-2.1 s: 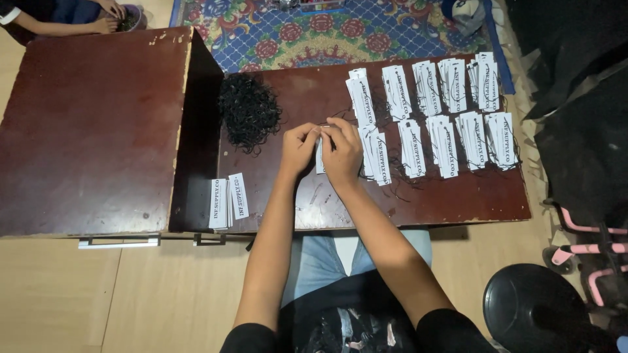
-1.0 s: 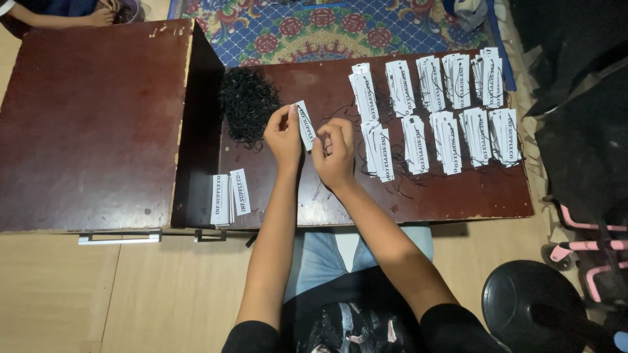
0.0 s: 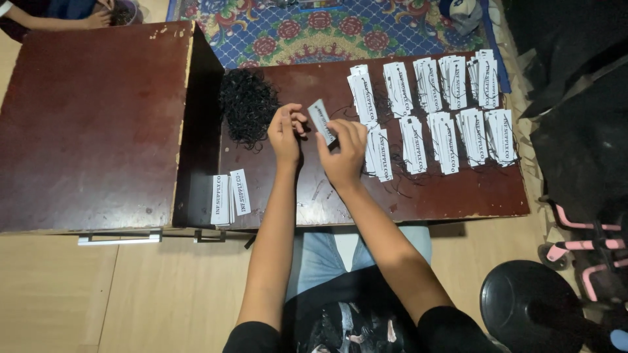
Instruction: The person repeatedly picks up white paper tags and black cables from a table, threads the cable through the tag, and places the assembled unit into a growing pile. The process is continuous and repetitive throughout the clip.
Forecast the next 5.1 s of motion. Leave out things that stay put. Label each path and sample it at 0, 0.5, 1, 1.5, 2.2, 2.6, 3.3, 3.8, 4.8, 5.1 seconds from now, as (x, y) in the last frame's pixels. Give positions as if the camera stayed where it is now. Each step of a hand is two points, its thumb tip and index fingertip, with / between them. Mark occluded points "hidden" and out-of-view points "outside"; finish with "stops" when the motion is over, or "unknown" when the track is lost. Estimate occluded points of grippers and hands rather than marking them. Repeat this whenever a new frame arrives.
white paper tag: (322, 122) (501, 156) (446, 147) stops
black string: (320, 117) (514, 147) hidden hidden hidden hidden hidden hidden hidden hidden
black string: hidden hidden hidden hidden hidden hidden (245, 115) (255, 113) (297, 133) (306, 147)
left hand: (285, 108)/(300, 107) (294, 110)/(307, 112) (331, 123)/(328, 126) (335, 129)/(325, 132) (330, 125)/(327, 131) (331, 125)/(328, 131) (332, 126)/(328, 133) (327, 120)/(326, 126) (286, 102)/(292, 108) (284, 102)/(291, 106)
right hand: (318, 131)/(327, 127) (484, 164)/(493, 169) (444, 154)/(455, 153) (263, 159)/(260, 152) (248, 139)/(236, 135) (248, 139)/(236, 133) (247, 117)/(245, 112) (255, 112)/(250, 106) (302, 144)/(299, 143) (319, 162)/(316, 162)

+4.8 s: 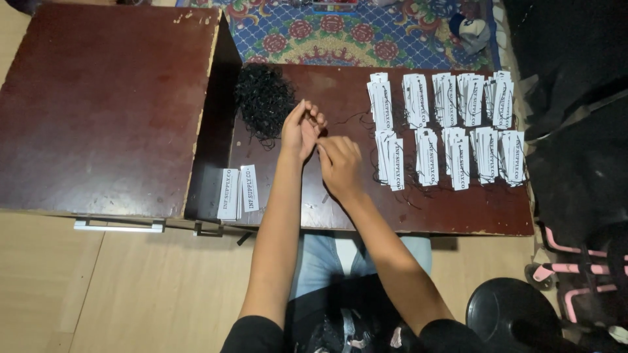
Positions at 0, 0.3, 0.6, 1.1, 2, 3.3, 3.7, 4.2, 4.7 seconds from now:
white paper tag: (228, 193) (228, 193) (228, 193) (228, 193) (336, 108) (345, 105) (350, 109) (337, 107) (337, 115)
black string: (314, 131) (321, 146) (321, 145) (322, 148) (326, 154) (332, 120) (340, 112) (331, 107) (327, 108)
left hand: (304, 100)/(310, 106) (302, 99)/(309, 104) (303, 98)/(309, 119) (311, 101)/(322, 108) (327, 108)/(338, 111) (339, 115)/(345, 111) (338, 112)/(343, 103) (331, 109)/(334, 99) (330, 108)/(333, 99)
right hand: (320, 143)/(317, 142) (334, 163)/(331, 162) (268, 173)/(271, 164) (235, 195)/(234, 173) (339, 97)/(346, 78) (353, 113)/(354, 100) (354, 112)/(355, 119) (355, 122)/(336, 104) (337, 115)/(330, 107)

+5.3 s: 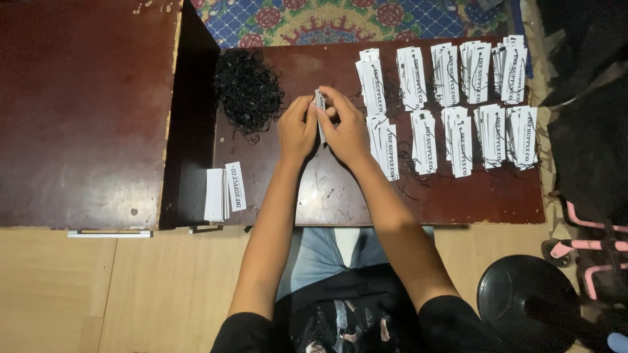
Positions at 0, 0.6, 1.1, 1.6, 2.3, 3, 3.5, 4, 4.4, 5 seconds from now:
white paper tag: (321, 115) (328, 108) (327, 110) (321, 111) (317, 110) (423, 69) (414, 80) stops
black string: (317, 101) (318, 101) (321, 103) (319, 99) (310, 101) (425, 62) hidden hidden hidden hidden
black string: hidden hidden hidden hidden hidden hidden hidden hidden (282, 101) (316, 107)
left hand: (312, 101)/(322, 100) (317, 105)/(324, 96) (322, 107)/(327, 99) (307, 96)/(315, 92) (299, 94)/(298, 92) (304, 93)/(310, 96) (302, 97)/(305, 94) (262, 118)/(259, 106) (282, 95)/(262, 80) (314, 101)/(304, 81)
right hand: (320, 108)/(321, 89) (327, 110)/(320, 96) (322, 107)/(324, 106) (331, 101)/(331, 108) (313, 121)/(324, 109) (412, 79)/(422, 75) (396, 72)/(397, 75) (321, 105)/(325, 110) (319, 107)/(322, 100) (317, 114)/(314, 102)

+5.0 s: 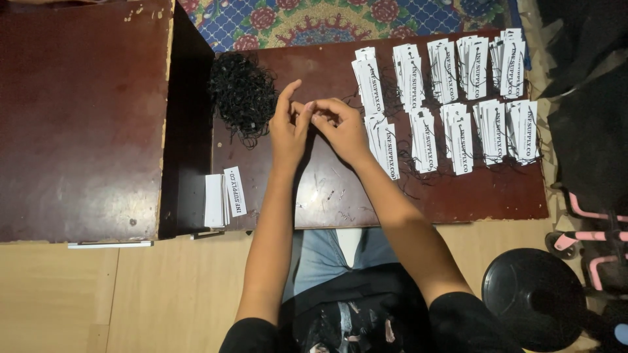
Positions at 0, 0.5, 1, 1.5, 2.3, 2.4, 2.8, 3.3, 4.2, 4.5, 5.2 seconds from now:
black string: (312, 109) (329, 102) (305, 117) (321, 104) (322, 106) stops
left hand: (310, 104)/(299, 83) (303, 103)/(304, 119) (280, 97)/(288, 99) (316, 107)/(321, 96) (316, 108)/(323, 99) (316, 108)/(323, 100) (316, 109)/(323, 100) (316, 108)/(325, 102) stops
right hand: (314, 116)/(310, 104) (362, 90)/(362, 88) (324, 110)/(324, 108) (310, 120)/(307, 119) (371, 161)/(382, 162) (371, 157)/(381, 160) (370, 149)/(378, 147) (236, 191)/(231, 174) (245, 132)/(241, 130) (224, 170)/(227, 159) (217, 180)/(219, 158)

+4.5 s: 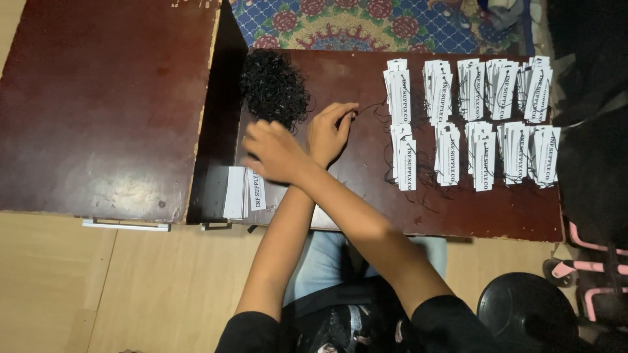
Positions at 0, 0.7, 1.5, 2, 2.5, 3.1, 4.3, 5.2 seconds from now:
white paper tag: (234, 192) (234, 192) (303, 104) (338, 105) (344, 108) (347, 109) (326, 110) (539, 166)
white paper tag: (256, 186) (254, 178) (263, 166) stops
black string: (354, 113) (353, 114) (334, 104) (322, 99) (329, 98) (336, 95) (329, 108) (535, 160)
left hand: (347, 115)/(357, 106) (347, 115)/(358, 107) (309, 113)/(310, 104) (328, 102)/(335, 90) (329, 98)/(333, 93) (330, 94)/(338, 90) (310, 93)/(314, 91) (330, 95)/(335, 100)
right hand: (246, 162)/(250, 152) (239, 172)/(242, 150) (301, 109)/(308, 105) (345, 110)/(344, 115) (337, 116)/(346, 111) (337, 114)/(341, 98) (347, 122)/(348, 127) (505, 156)/(519, 156)

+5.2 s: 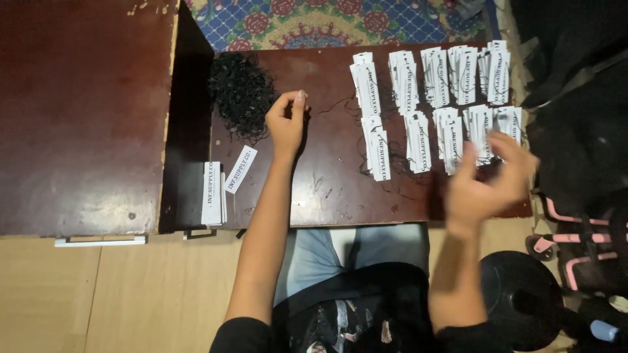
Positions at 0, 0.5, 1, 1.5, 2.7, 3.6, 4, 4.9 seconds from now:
white paper tag: (496, 145) (512, 135) stops
black string: (496, 140) (510, 128) hidden hidden hidden hidden hidden hidden
black string: hidden hidden hidden (251, 92) (293, 100) (297, 109) (289, 102) (297, 103)
left hand: (301, 94)/(306, 98) (304, 97)/(310, 102) (305, 96)/(311, 103) (244, 92)/(253, 90) (284, 94)/(293, 88) (281, 94)/(290, 91) (239, 97)/(243, 92) (277, 95)/(281, 75)
right hand: (469, 139)/(480, 138) (512, 143)/(520, 140) (480, 138)/(488, 138) (296, 143)/(290, 128) (298, 116)/(298, 108) (310, 113)/(303, 113) (331, 107)/(323, 109) (305, 107)/(303, 98)

